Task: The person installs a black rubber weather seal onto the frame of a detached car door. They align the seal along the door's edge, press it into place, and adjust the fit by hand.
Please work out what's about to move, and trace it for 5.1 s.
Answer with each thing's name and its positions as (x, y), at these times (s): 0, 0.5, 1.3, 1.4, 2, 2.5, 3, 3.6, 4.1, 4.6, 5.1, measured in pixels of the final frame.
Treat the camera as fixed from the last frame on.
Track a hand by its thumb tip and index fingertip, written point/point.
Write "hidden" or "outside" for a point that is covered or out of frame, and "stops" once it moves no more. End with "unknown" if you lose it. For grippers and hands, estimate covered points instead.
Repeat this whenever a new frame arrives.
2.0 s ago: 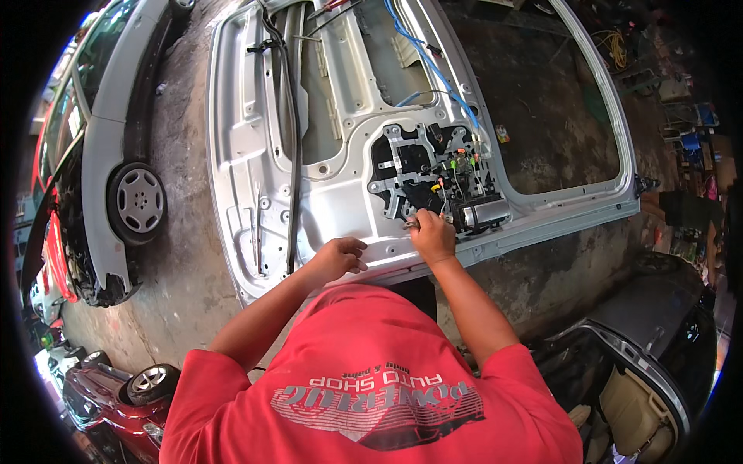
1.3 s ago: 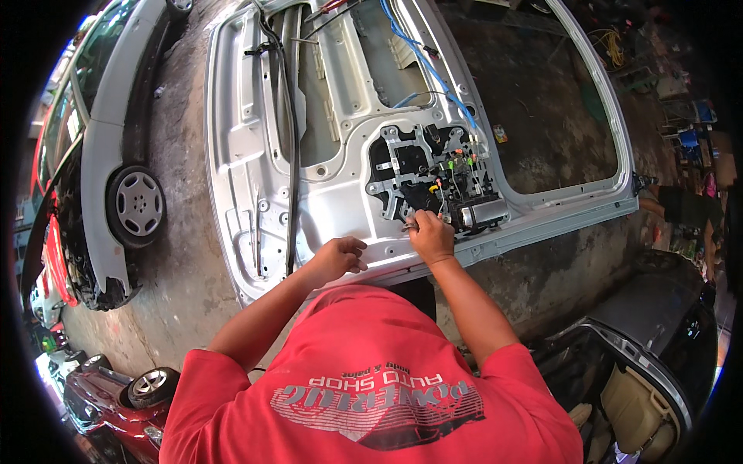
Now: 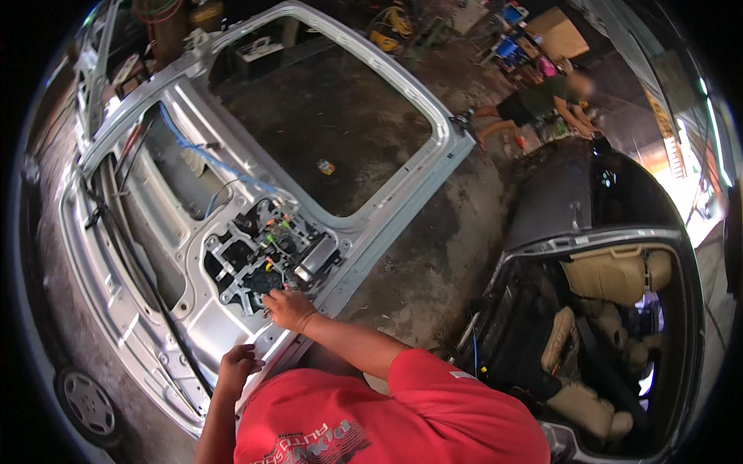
metal socket wrench: (267, 310) (272, 309) (285, 308) (285, 308) (296, 328) (274, 319) (291, 305) (304, 327) (303, 331) (292, 303) (291, 304)
left hand: (252, 363)/(256, 350) (252, 365)/(257, 349) (260, 366)/(263, 352) (260, 366)/(262, 352) (283, 357)/(282, 346) (266, 345)/(266, 343) (311, 356)/(307, 351) (303, 353)/(295, 351) (292, 358)/(286, 354) (296, 357)/(287, 350) (298, 358)/(289, 352)
right hand: (273, 310)/(272, 305) (274, 313)/(275, 304) (284, 307)/(285, 302) (284, 307)/(285, 302) (282, 302)/(285, 304) (281, 300)/(282, 304) (285, 299)/(290, 298) stops

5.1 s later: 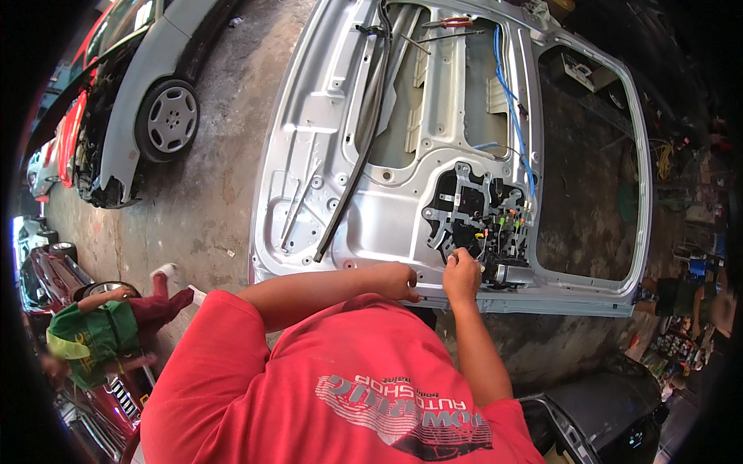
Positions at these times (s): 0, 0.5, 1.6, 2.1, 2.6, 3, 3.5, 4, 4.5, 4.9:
metal socket wrench: (453, 262) (441, 288) (449, 253) (448, 251) (446, 252) (445, 250) (447, 256) (442, 253) (447, 257) (448, 267)
left hand: (416, 302)/(409, 287) (419, 302)/(412, 287) (415, 300)/(408, 285) (416, 299)/(409, 283) (416, 299)/(409, 284) (420, 301)/(412, 286) (438, 302)/(432, 288) (437, 272)/(439, 266) (437, 256)/(437, 253) (437, 251)/(435, 248)
right hand: (452, 256)/(455, 255) (449, 253)/(456, 255) (450, 256)/(455, 255) (448, 257)/(453, 257) (448, 256)/(454, 255) (448, 256)/(453, 255) (447, 254)/(454, 255) (445, 254)/(445, 252) (445, 259)/(454, 257) (450, 278)/(455, 278)

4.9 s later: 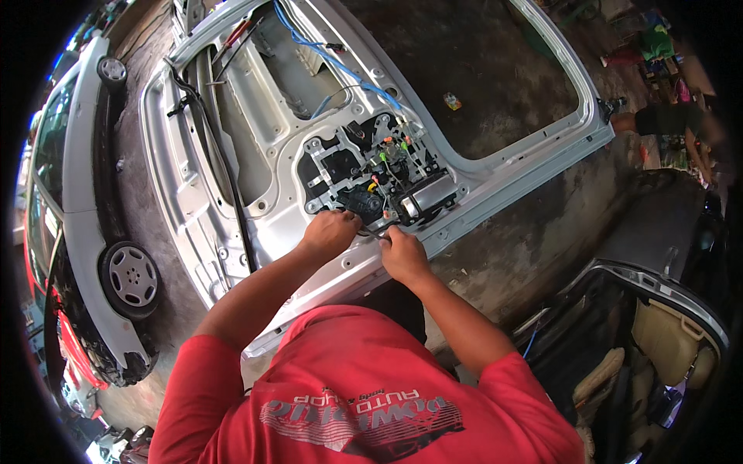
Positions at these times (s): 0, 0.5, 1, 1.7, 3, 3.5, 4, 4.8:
metal socket wrench: (374, 234) (372, 239) (379, 246) (377, 256) (455, 277) (466, 234) (460, 204) (449, 216)
left hand: (351, 230)/(350, 227) (354, 232)/(355, 222) (355, 233)/(356, 226) (358, 235)/(359, 229) (410, 210)/(397, 193) (416, 206)/(398, 190) (426, 214)/(406, 188) (431, 213)/(408, 190)
right hand: (382, 243)/(389, 238) (377, 253)/(384, 243) (390, 278)/(405, 268) (374, 290)/(391, 291) (465, 293)/(454, 286) (470, 248)/(459, 246) (463, 207)/(462, 208) (460, 221)/(459, 222)

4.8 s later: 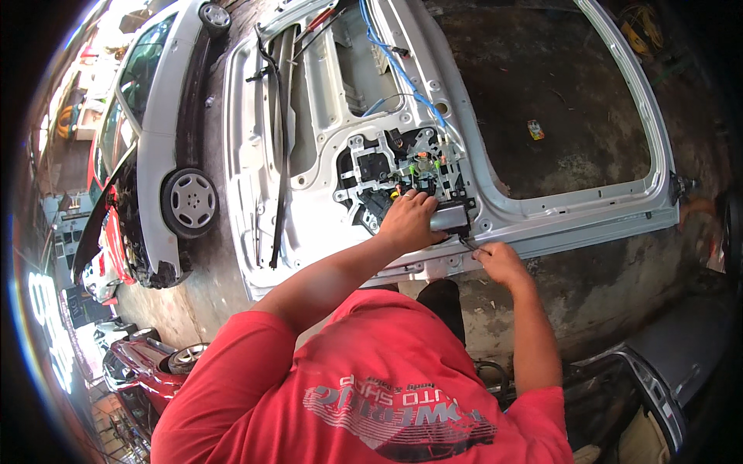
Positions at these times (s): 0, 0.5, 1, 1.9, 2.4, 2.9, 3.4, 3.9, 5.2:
metal socket wrench: (469, 246) (475, 239) (475, 244) (477, 245) (474, 248) (487, 261) (523, 248) (530, 251) (478, 272)
left hand: (445, 237)/(431, 208) (376, 293)/(368, 273) (306, 346)/(307, 337) (333, 327)/(330, 324) (331, 304)/(323, 306) (360, 343)/(358, 345) (413, 361)/(411, 363) (417, 346)/(415, 349) (322, 352)/(317, 349)
right hand: (476, 254)/(479, 255) (485, 244)/(491, 247) (484, 248)/(485, 249) (479, 251)/(475, 262) (476, 250)/(472, 263) (487, 240)/(486, 255) (511, 221)/(511, 232) (518, 241)/(522, 241) (475, 279)/(474, 278)

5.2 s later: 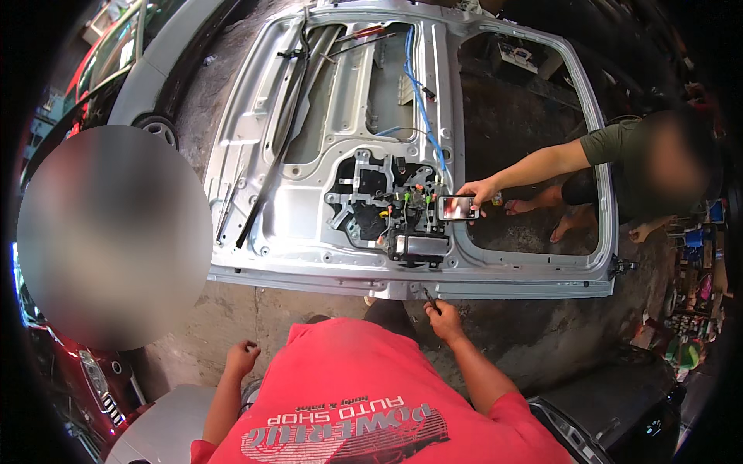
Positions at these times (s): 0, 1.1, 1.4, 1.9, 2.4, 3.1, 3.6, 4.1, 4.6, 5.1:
long black rubber weather seal: (298, 104) (299, 103) (298, 100) (296, 94) (299, 93) (248, 61) (208, 130) (262, 211) (221, 232) (171, 206)
metal socket wrench: (432, 302) (425, 324) (422, 325) (391, 293) (381, 273) (328, 172) (318, 119) (306, 140) (307, 121) (273, 62)
left hand: (259, 350)/(253, 346) (262, 226)/(247, 212) (266, 223)/(253, 218) (261, 212)/(255, 211) (257, 194)/(255, 194) (192, 164)/(203, 152) (134, 360)/(129, 319) (151, 450)/(137, 418) (136, 459)/(122, 440) outside/(135, 462)
right hand: (428, 307)/(427, 307) (423, 330)/(422, 323) (418, 328)/(417, 322) (390, 301)/(389, 298) (378, 282)/(375, 281) (329, 172)/(321, 177) (325, 83)/(319, 94) (306, 123)/(313, 137) (316, 83)/(303, 102) (283, 11)/(279, 25)

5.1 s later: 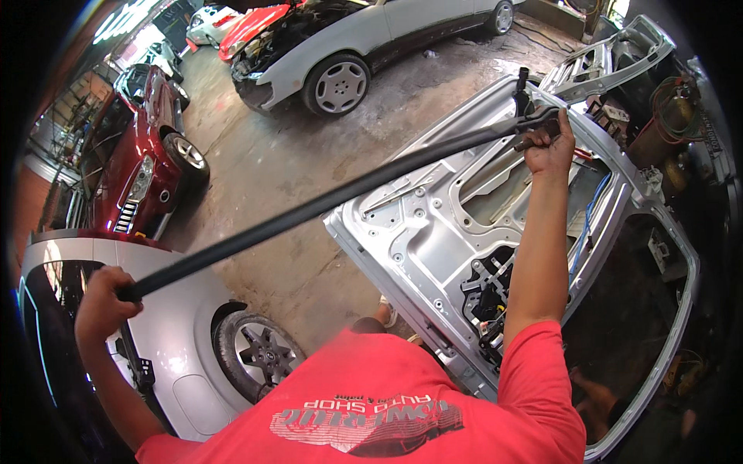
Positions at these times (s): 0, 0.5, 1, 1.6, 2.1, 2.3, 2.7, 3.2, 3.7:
long black rubber weather seal: (389, 172) (384, 232) (318, 315) (375, 419) (457, 438) (464, 437) (462, 414) (510, 390) (479, 326)
metal socket wrench: (531, 139) (524, 191) (422, 349) outside outside outside outside outside (607, 455)
left hand: (137, 309)/(128, 293) (226, 280)/(225, 270) (253, 325)/(259, 312) (236, 323)/(226, 302) (304, 284)/(294, 268) (330, 259)/(322, 244) (349, 208)/(343, 199) (382, 221)/(372, 203) (365, 240)/(356, 220)
right hand: (563, 108)/(555, 117) (557, 141)/(536, 134) (479, 364)/(438, 294) outside/(543, 463) outside outside outside outside (636, 450)/(641, 436)

